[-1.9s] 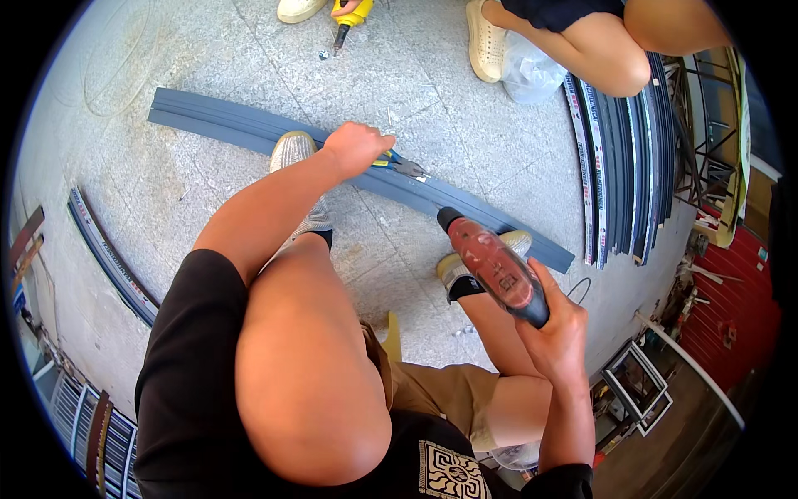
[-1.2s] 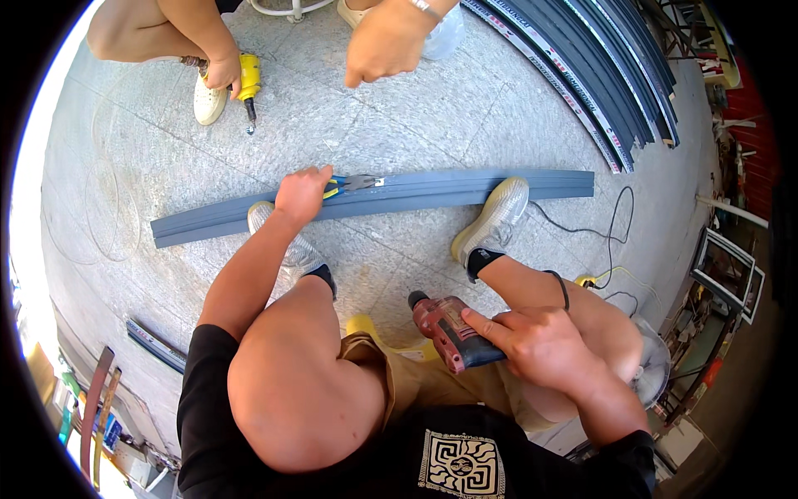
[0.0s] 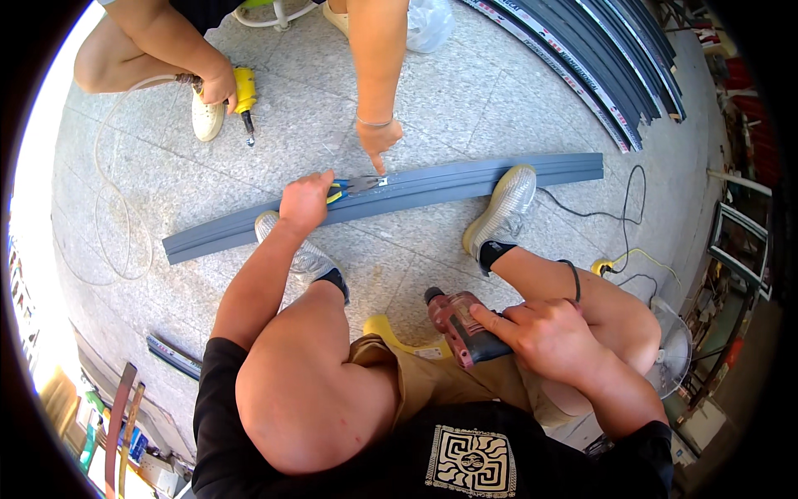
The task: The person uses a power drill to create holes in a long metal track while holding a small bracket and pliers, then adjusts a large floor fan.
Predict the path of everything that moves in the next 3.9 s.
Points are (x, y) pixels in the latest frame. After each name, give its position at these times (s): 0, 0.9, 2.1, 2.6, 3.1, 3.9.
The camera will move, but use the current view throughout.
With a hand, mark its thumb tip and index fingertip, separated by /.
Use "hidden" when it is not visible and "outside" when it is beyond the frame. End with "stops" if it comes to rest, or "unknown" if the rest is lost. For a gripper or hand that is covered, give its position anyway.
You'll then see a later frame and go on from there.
left hand: (321, 192)/(326, 182) (316, 190)/(323, 180) (314, 191)/(323, 179) (321, 181)/(331, 164) (325, 207)/(339, 201) (317, 193)/(321, 171)

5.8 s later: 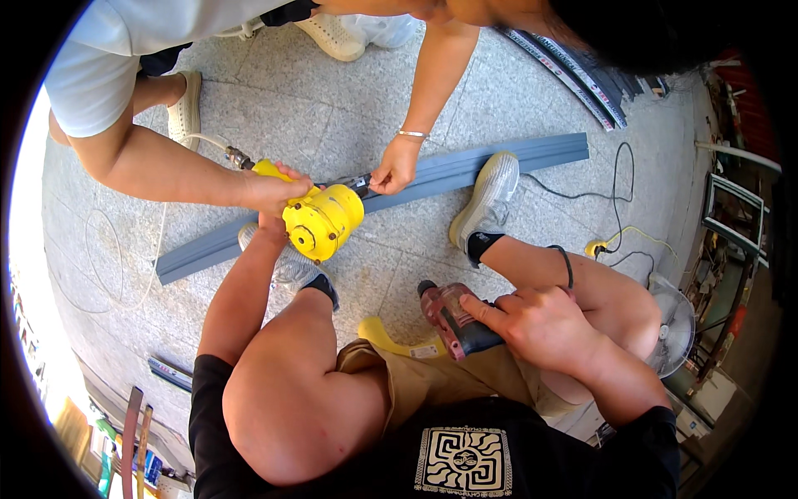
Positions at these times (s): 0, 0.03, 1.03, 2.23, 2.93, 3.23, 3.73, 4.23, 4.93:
red power drill: (456, 319) (456, 319) (462, 317) (457, 318) (456, 319) (456, 319) (461, 316) (457, 318) (461, 354)
blue and yellow pliers: hidden hidden hidden hidden hidden hidden hidden (279, 206) (188, 307)
left hand: (288, 184)/(298, 171) (289, 185)/(299, 173) (294, 196)/(291, 182) (311, 191)/(312, 171) (310, 199)/(311, 180) (309, 200)/(311, 180) (312, 199)/(318, 172) (267, 204)/(268, 186) (211, 336)/(206, 317)
right hand: (507, 320)/(475, 299) (507, 320)/(475, 299) (509, 320)/(476, 299) (507, 320)/(474, 298) (507, 321)/(474, 299) (509, 322)/(475, 299) (512, 320)/(478, 299) (507, 322)/(474, 298) (484, 352)/(478, 338)

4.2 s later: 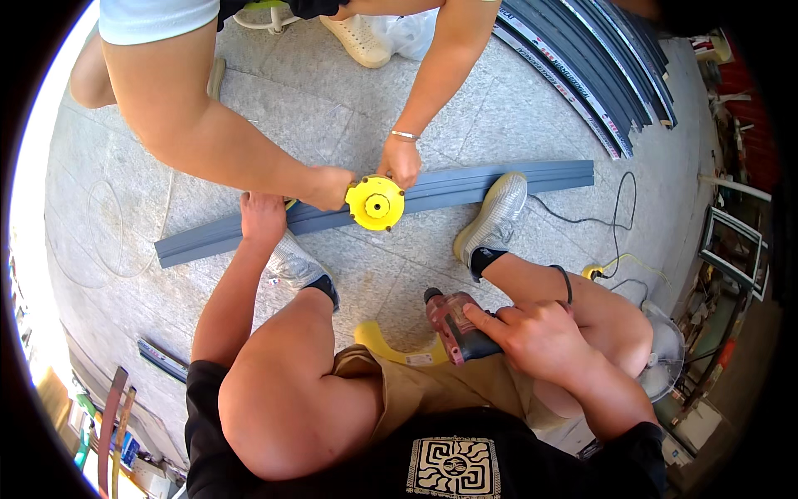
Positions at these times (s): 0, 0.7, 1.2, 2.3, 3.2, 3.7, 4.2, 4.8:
red power drill: (459, 326) (507, 399) (514, 423) (494, 401) (461, 394) (418, 368) (390, 285) (376, 264)
blue and yellow pliers: (289, 203) (189, 294) (62, 355) (136, 357) (174, 391) (149, 402) (142, 383) (139, 346)
left hand: (278, 200)/(281, 182) (209, 325)/(205, 306) (72, 345)/(59, 307) (132, 352)/(129, 310) (192, 409)/(181, 338) (154, 419)/(141, 360) (153, 406)/(147, 337) (157, 393)/(163, 328)
right hand: (506, 333)/(477, 308) (482, 361)/(477, 347) (480, 359)/(475, 349) (476, 361)/(473, 350) (492, 328)/(470, 314) (456, 309)/(436, 286) (413, 268)/(418, 267) (377, 216)/(383, 195)

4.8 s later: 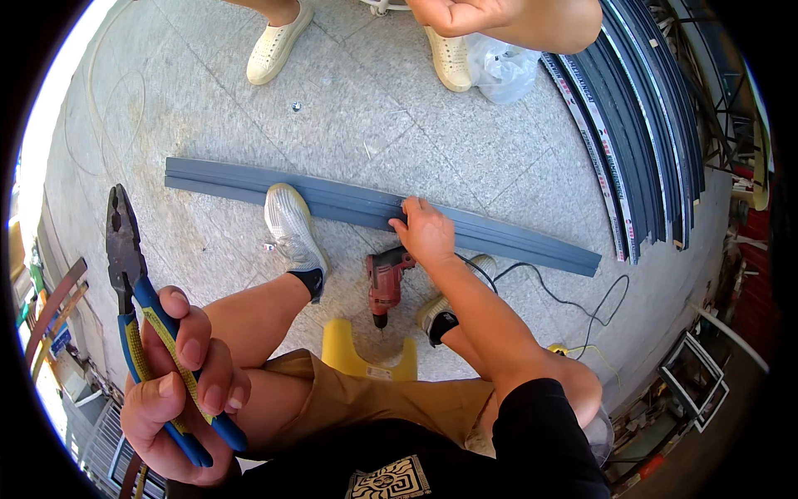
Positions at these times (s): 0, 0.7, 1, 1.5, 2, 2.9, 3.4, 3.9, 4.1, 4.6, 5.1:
blue and yellow pliers: (141, 306) (144, 311) (142, 307) (144, 320) (141, 326) (136, 330) (137, 335) (164, 373) (183, 370) (237, 323) (215, 257)
left hand: (158, 373)/(170, 288) (165, 380)/(175, 298) (165, 377)/(171, 296) (176, 395)/(182, 303) (174, 399)/(182, 311) (169, 405)/(176, 315) (170, 411)/(176, 316) (189, 425)/(195, 332) (218, 410)/(226, 328) (263, 349)/(270, 292) (233, 261)/(249, 221)
right hand: (394, 229)/(408, 211) (402, 231)/(411, 191) (401, 231)/(409, 194) (417, 205)/(417, 192) (415, 203)/(411, 189) (400, 198)/(411, 199) (416, 206)/(420, 190) (381, 291)/(380, 281) (381, 300)/(379, 293) (405, 343)/(412, 307) (529, 366)/(532, 365)

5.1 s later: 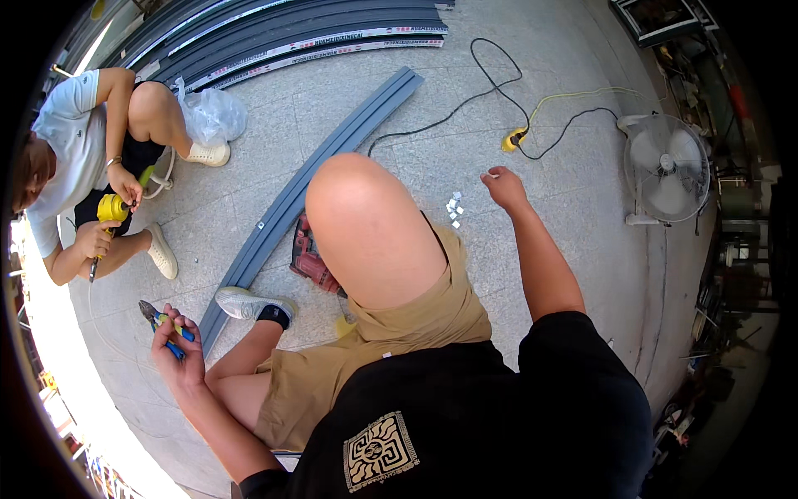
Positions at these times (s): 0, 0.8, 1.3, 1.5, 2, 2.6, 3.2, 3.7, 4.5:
blue and yellow pliers: (163, 326) (157, 377) (151, 378) stops
left hand: (166, 318)/(165, 303) (152, 368)/(148, 363) (149, 369)/(146, 360) (148, 373)/(144, 362) (148, 374)/(144, 368) (150, 376)/(146, 368) (149, 374)/(145, 360) (147, 379)/(144, 365) (147, 381)/(145, 366)
right hand: (479, 175)/(490, 171) (448, 210)/(456, 199) (451, 187)/(455, 183) (437, 152)/(439, 145) (211, 190)/(186, 143) (277, 260)/(280, 239) (284, 259)/(292, 234) stops

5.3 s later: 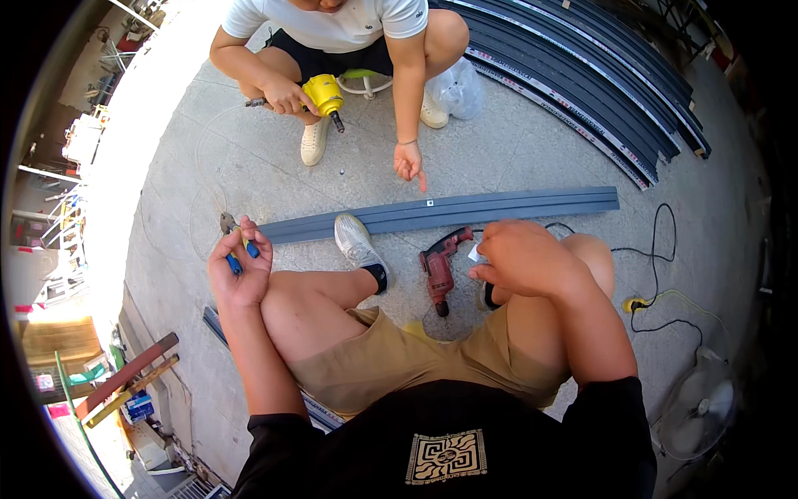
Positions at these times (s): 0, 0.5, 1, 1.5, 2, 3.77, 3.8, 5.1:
small L-shaped metal bracket: (476, 252) (477, 254) (476, 255) (479, 253) (481, 254) (525, 421) (516, 421) (444, 212)
right hand: (479, 268)/(498, 260) (481, 269)/(499, 262) (479, 272)/(497, 260) (479, 269)/(497, 260) (482, 269)/(493, 255) outside/(561, 428) outside/(552, 433) (458, 223)/(456, 213)

